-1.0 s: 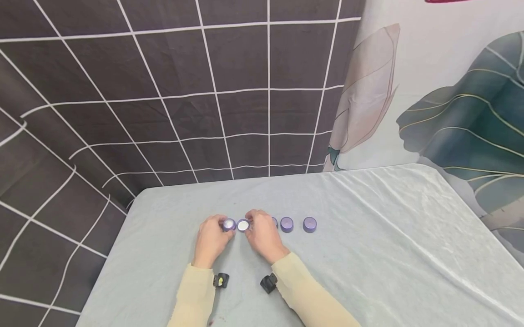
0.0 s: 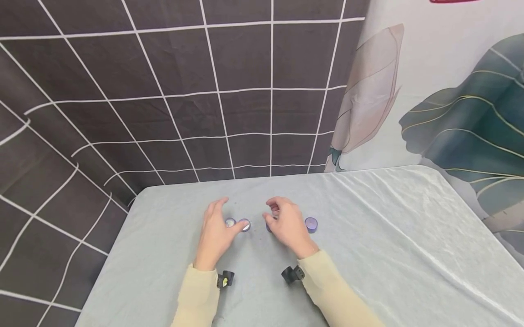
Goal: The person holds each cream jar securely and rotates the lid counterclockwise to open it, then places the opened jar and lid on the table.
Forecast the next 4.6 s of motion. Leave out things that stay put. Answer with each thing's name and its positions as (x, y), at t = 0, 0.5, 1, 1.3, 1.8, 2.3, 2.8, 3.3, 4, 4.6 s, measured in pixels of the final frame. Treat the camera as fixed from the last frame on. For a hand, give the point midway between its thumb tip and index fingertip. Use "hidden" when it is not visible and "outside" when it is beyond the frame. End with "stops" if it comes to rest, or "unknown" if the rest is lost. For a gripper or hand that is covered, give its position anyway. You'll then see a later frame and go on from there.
purple cream jar: (270, 227) (270, 227) (270, 227) (270, 227) (272, 226) (270, 226) (266, 222) (266, 218) stops
purple jar lid: (270, 223) (270, 223) (270, 223) (270, 223) (272, 222) (270, 221) (267, 217) (268, 214) stops
left hand: (239, 211) (253, 213) (267, 221) (272, 225) (275, 226) (275, 226) (271, 221) (271, 217) stops
right hand: (269, 211) (278, 207) (280, 211) (281, 212) (281, 212) (280, 213) (279, 211) (273, 211) stops

